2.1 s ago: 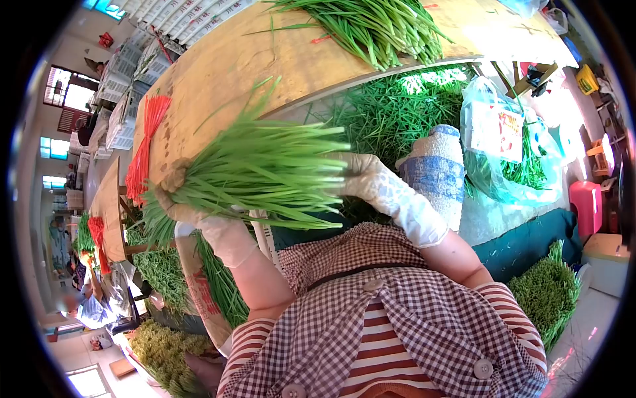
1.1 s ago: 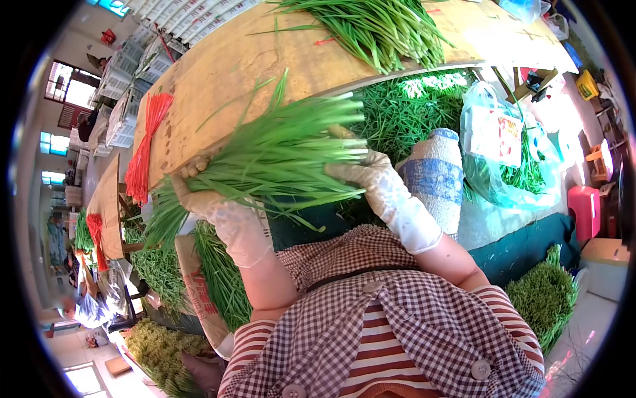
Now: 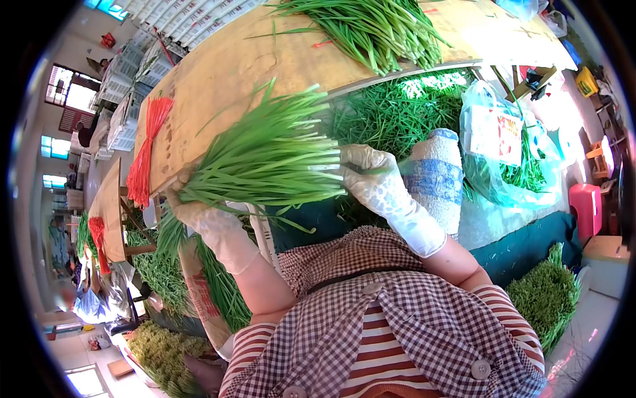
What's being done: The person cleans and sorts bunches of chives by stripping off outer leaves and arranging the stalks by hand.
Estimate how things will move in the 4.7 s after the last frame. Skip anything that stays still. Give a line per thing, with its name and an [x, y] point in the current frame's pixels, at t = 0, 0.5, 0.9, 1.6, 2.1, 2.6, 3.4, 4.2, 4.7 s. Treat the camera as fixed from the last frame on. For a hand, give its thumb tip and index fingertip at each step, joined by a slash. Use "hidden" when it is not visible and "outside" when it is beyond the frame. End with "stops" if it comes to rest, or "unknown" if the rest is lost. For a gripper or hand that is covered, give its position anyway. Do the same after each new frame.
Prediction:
large bunch of green chives: [258, 161] [261, 162] [250, 162] [247, 162] [235, 172] [243, 178] [243, 179] [257, 186] [218, 204]
left hand: [169, 187]/[177, 189] [174, 181]/[180, 179] [165, 186]/[172, 186] [162, 188]/[168, 192] [163, 191]/[158, 189] [209, 177]/[188, 168] [234, 182]/[209, 164] [241, 182]/[220, 164] [235, 179]/[219, 163]
right hand: [327, 175]/[327, 161] [344, 160]/[333, 154] [364, 158]/[361, 143] [336, 181]/[334, 166] [383, 158]/[383, 152] [332, 205]/[344, 197] [304, 197]/[306, 180] [318, 190]/[317, 175] [387, 154]/[385, 142]

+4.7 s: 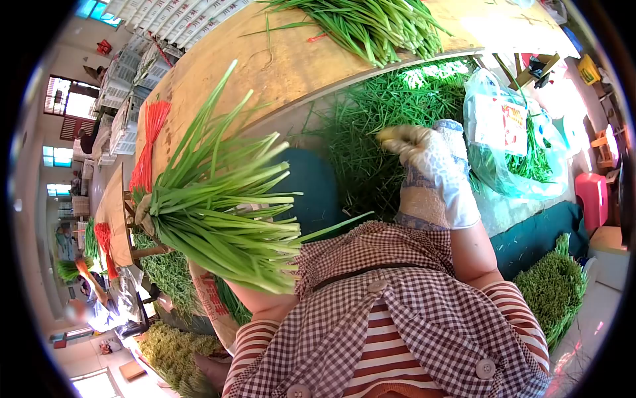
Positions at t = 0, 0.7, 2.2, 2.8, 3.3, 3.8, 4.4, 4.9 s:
large bunch of green chives: [219, 207] [223, 209] [242, 207] [226, 200] [205, 154] [198, 168] [193, 172] [204, 155]
left hand: [234, 181]/[218, 165] [236, 176]/[234, 170] [142, 191]/[147, 182] [131, 180]/[136, 174] [116, 190]/[125, 179] [127, 215]/[129, 207] [120, 215]/[126, 216] [124, 193]/[127, 194]
right hand: [389, 149]/[386, 137] [372, 161]/[362, 165] [313, 145]/[306, 151] [418, 136]/[416, 122] [352, 142]/[343, 126] [305, 217]/[294, 194] [301, 216]/[298, 204] [251, 242]/[230, 193]

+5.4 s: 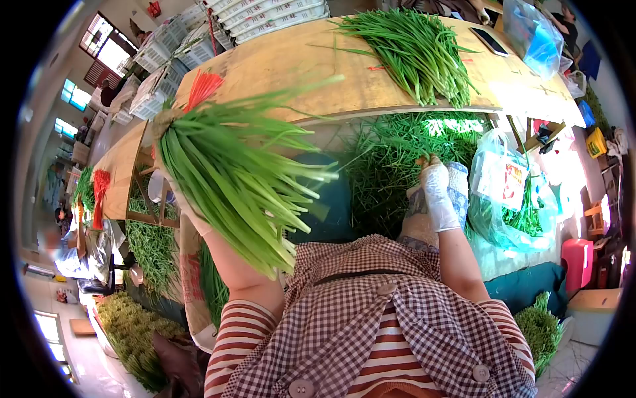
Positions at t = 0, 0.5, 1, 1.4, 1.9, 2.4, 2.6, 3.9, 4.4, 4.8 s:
large bunch of green chives: [234, 167] [249, 171] [240, 174] [247, 172] [257, 172] [268, 170] [262, 172] [288, 71] stops
left hand: [186, 111]/[194, 107] [266, 177]/[265, 181] [266, 183]/[265, 188] [268, 181]/[266, 185] [275, 184]/[272, 188] [276, 170]/[272, 175] [248, 130]/[248, 138] [284, 128]/[288, 130] [273, 134]/[282, 136] [274, 140]/[279, 141]
right hand: [423, 158]/[423, 159] [324, 191]/[317, 174] [394, 158]/[393, 152] [332, 179]/[319, 169] [368, 197]/[357, 200] [364, 216]/[362, 207] [378, 110]/[378, 83] [296, 137]/[301, 143] [293, 143]/[298, 146] [287, 143]/[293, 148]

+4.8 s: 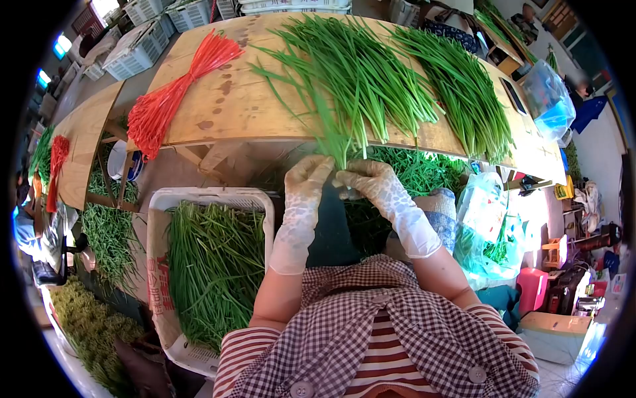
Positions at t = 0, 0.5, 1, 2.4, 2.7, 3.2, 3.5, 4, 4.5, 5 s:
small handful of green chives: hidden [332, 119] [312, 122] [316, 144] [317, 144] [301, 140] [290, 135] [288, 134] [296, 132] [292, 120]
left hand: [328, 160]/[330, 161] [330, 157]/[338, 155] [341, 161]/[349, 162] [340, 171]/[351, 172] [349, 167]/[358, 172] [324, 165]/[342, 163] [319, 163]/[330, 165] [326, 162]/[327, 160] [342, 160]/[341, 157] [330, 142]/[335, 149]
right hand: [345, 168]/[341, 170] [366, 171]/[355, 170] [360, 183]/[365, 180] [365, 179]/[365, 176] [365, 185]/[364, 182] [358, 196]/[353, 176] [381, 209]/[376, 209] [352, 161]/[343, 165] [365, 182]/[364, 178] [362, 143]/[356, 152]

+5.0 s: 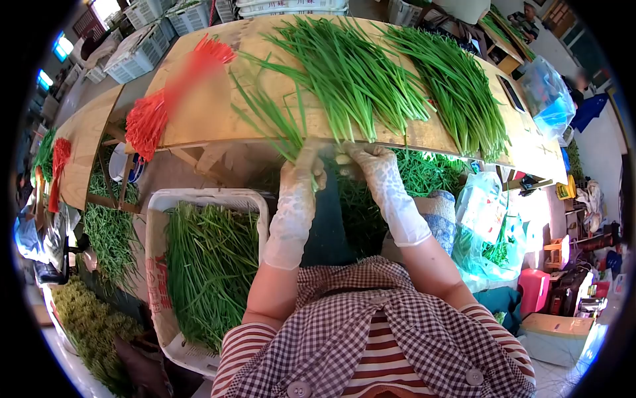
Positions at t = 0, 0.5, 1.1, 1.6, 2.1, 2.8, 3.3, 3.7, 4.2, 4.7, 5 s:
small handful of green chives: [276, 121] [285, 122] [279, 110] [301, 107] [294, 85] [302, 107] [275, 107] [273, 116] [281, 109] [311, 105] [302, 107]
left hand: [314, 142]/[320, 149] [331, 149]/[339, 143] [329, 141]/[332, 150] [357, 138]/[355, 145] [335, 109]/[344, 110] [340, 141]/[353, 144] [322, 138]/[330, 140] [327, 141]/[334, 142] [323, 137]/[330, 140] [355, 142]/[360, 147] [358, 145]/[362, 145]
right hand: [348, 143]/[343, 152] [350, 177]/[343, 182] [369, 136]/[386, 132] [366, 161]/[376, 161] [414, 169]/[403, 172] [376, 149]/[373, 153] [388, 244]/[392, 237] [370, 132]/[378, 129] [387, 228]/[386, 217] [401, 145]/[398, 143] [402, 174]/[406, 164]

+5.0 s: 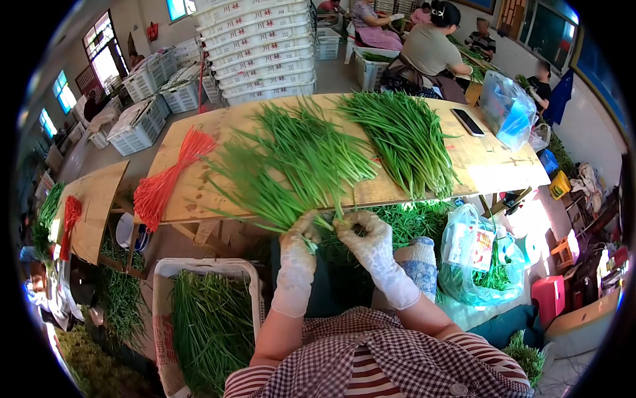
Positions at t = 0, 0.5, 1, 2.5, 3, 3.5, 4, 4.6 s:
small handful of green chives: [260, 189] [280, 194] [267, 193] [257, 196] [244, 200] [224, 202] [241, 205] [249, 198]
left hand: [306, 212]/[311, 212] [317, 220]/[323, 218] [309, 226]/[312, 227] [301, 214]/[301, 206] [294, 214]/[288, 209] [269, 210]/[263, 206] [296, 222]/[290, 218] [305, 222]/[299, 219]
right hand: [340, 229]/[345, 220] [334, 233]/[331, 241] [360, 241]/[360, 236] [335, 212]/[326, 223] [325, 238]/[335, 230] [359, 269]/[365, 263] [321, 226]/[319, 229] [322, 235]/[321, 228]

